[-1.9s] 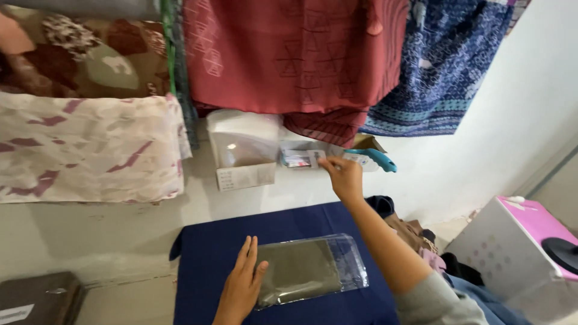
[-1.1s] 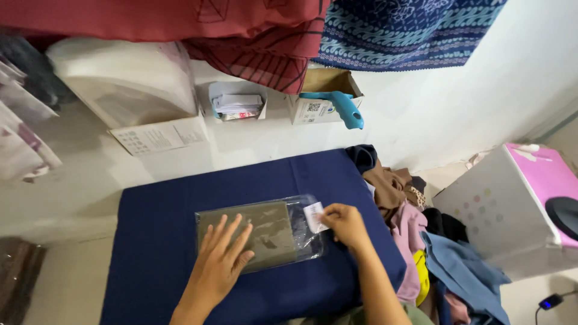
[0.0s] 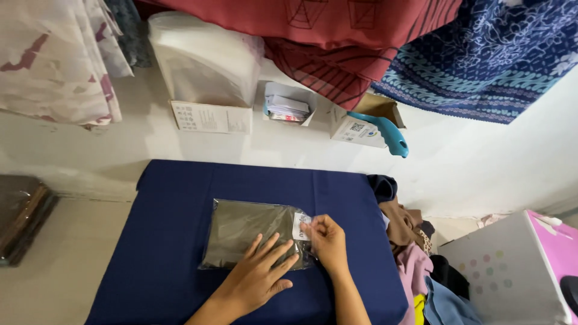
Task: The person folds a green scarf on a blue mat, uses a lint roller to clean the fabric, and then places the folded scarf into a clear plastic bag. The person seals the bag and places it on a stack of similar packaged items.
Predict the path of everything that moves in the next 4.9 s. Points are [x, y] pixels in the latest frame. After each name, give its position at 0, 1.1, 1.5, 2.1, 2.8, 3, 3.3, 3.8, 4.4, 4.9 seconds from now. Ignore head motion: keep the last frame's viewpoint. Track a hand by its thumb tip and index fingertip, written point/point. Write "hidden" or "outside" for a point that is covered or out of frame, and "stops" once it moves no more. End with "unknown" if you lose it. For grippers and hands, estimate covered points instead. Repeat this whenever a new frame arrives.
green scarf in clear plastic bag: [256, 235] [257, 240] [258, 240] [259, 241] [266, 241] [267, 242] [277, 242] [281, 231] [275, 246] [268, 251]
white hijabku label card: [302, 226] [276, 235] [271, 235] [264, 234] [264, 233] [263, 234] [265, 232] [267, 222] hidden hidden
left hand: [294, 284]/[297, 256] [269, 256]/[266, 229] [269, 256]/[267, 229] [269, 255]/[268, 229] [271, 258]/[270, 228] [270, 258]/[270, 229] [273, 252]/[278, 219] [305, 208]/[301, 198] [245, 274]/[254, 266] [248, 294]/[253, 297]
right hand: [303, 224]/[313, 231] [297, 244]/[286, 235] [293, 247]/[280, 240] [296, 249]/[276, 229] [320, 247]/[333, 231] [323, 253]/[333, 240] [322, 254]/[333, 242] [344, 239]/[349, 229] [322, 266]/[324, 234] [311, 276]/[304, 273]

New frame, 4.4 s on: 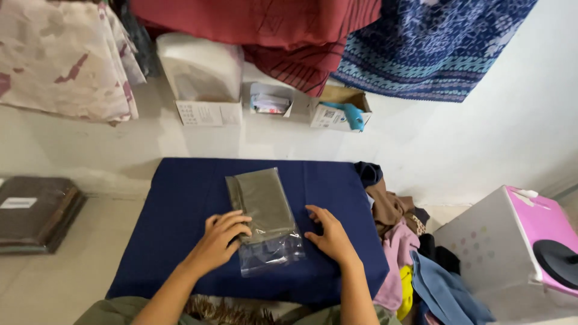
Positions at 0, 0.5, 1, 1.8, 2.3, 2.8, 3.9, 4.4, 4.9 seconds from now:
green scarf in clear plastic bag: [264, 215] [258, 217] [258, 212] [257, 208] [255, 210] [261, 206] [254, 208] stops
left hand: [241, 242]/[248, 234] [242, 252]/[245, 254] [237, 258]/[240, 255] [236, 245]/[234, 247] [225, 234]/[220, 239] [253, 213]/[248, 197] [261, 200]/[255, 180] [263, 202]/[255, 181] [255, 205]/[257, 183]
right hand: [308, 235]/[308, 207] [297, 242]/[291, 239] [297, 241]/[295, 242] [295, 228]/[293, 230] [289, 230]/[287, 232] [289, 226]/[289, 233] [257, 193]/[265, 178] [255, 193]/[264, 180] [254, 195]/[263, 183]

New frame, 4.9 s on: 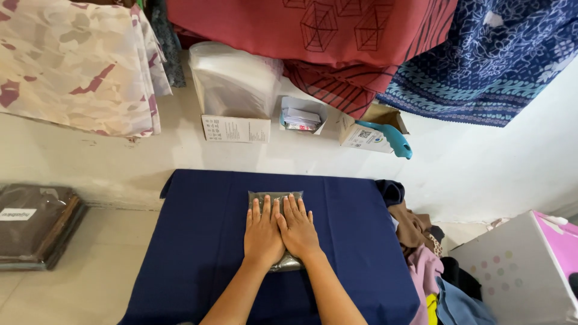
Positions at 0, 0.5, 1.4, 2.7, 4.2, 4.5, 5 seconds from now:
green scarf in clear plastic bag: [275, 229] [275, 231] [274, 231] [282, 227] [280, 247] stops
left hand: [278, 225]/[279, 201] [277, 225]/[278, 202] [271, 217]/[266, 197] [272, 281]/[274, 249] [285, 233]/[279, 208] stops
right hand: [277, 215]/[285, 201] [277, 215]/[284, 202] [279, 212]/[283, 200] [297, 265]/[301, 253] [276, 237]/[294, 213] stops

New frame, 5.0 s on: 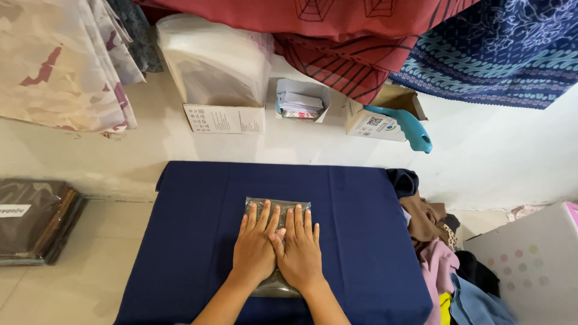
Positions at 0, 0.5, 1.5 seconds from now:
left hand: [284, 231]/[278, 206] [283, 231]/[277, 207] [273, 220]/[277, 199]
right hand: [271, 235]/[290, 209] [271, 234]/[289, 210] [345, 238]/[347, 218]

